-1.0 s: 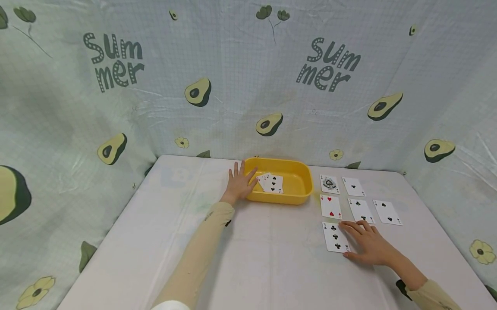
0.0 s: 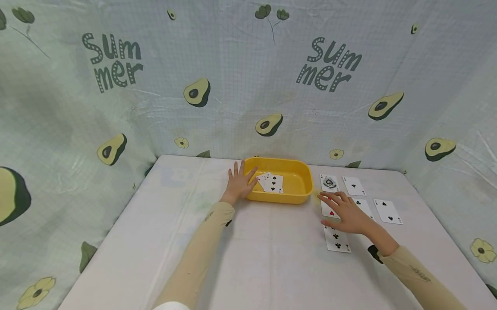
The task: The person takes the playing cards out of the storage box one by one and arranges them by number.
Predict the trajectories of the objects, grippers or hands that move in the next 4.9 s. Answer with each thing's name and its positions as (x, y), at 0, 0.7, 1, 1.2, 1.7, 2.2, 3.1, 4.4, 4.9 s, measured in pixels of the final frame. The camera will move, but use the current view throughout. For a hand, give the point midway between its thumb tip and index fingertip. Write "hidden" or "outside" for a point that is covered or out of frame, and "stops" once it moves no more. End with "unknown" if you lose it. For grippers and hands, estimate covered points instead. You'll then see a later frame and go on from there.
right hand: (316, 209) (294, 195) (287, 191) (281, 189) (273, 182) (271, 181) (272, 187) (273, 182) (275, 179)

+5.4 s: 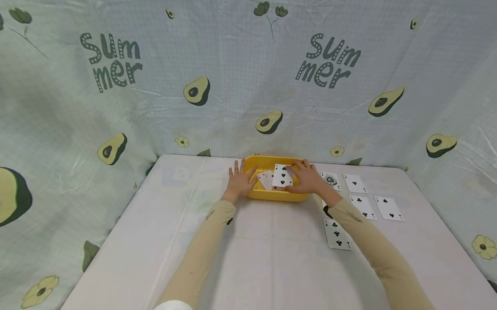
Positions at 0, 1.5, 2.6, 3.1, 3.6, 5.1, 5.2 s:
three of spades playing card: (283, 176) (320, 203) (351, 227) (362, 233) (367, 237) (369, 241) (369, 241)
right hand: (282, 178) (319, 205) (352, 229) (363, 235) (368, 238) (362, 229) (359, 226)

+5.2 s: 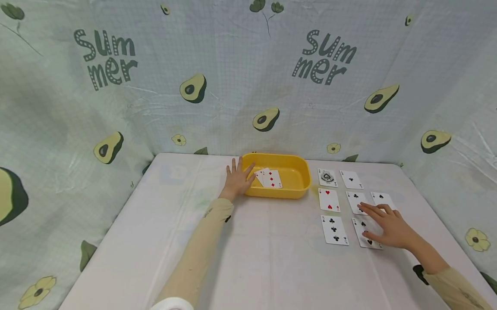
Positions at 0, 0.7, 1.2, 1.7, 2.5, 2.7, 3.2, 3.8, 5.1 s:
right hand: (356, 220) (329, 200) (304, 188) (285, 179) (271, 177) (270, 177) (269, 180) (269, 182) (273, 179)

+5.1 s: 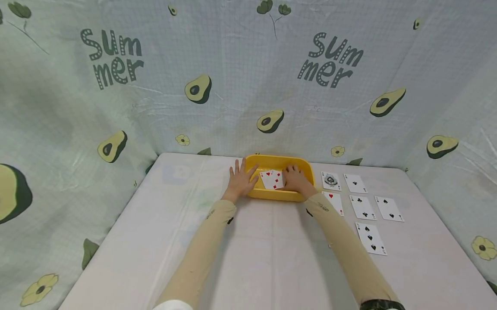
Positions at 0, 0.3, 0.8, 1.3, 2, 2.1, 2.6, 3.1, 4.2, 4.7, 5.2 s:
three of diamonds playing card: (277, 179) (277, 178) (280, 174) (285, 173) (297, 180) (300, 180) (313, 190) (330, 198) (365, 222) (385, 230) (395, 236)
right hand: (276, 181) (277, 181) (278, 176) (283, 174) (295, 181) (298, 182) (312, 191) (328, 201) (365, 223) (383, 230) (394, 235)

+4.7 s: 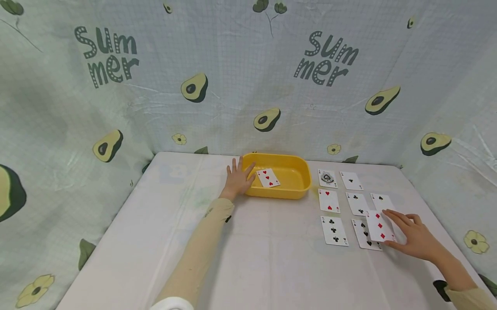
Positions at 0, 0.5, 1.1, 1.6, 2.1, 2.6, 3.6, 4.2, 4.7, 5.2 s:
three of diamonds playing card: (381, 226) (390, 233) (396, 236) stops
right hand: (379, 227) (390, 232) (393, 235) (394, 235) (391, 230) (370, 217) (323, 193) (303, 182) (288, 176) (275, 173)

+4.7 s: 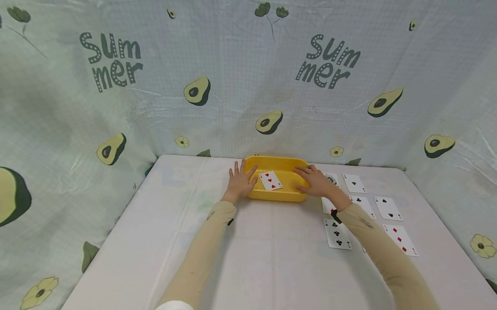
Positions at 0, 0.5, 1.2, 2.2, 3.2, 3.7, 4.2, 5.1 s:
three of hearts playing card: (270, 181) (270, 181) (271, 181) (272, 180) (276, 180) (281, 176) (286, 175) (303, 191)
right hand: (291, 179) (277, 175) (267, 178) (269, 185) (274, 181) (279, 177) (285, 175) (303, 193)

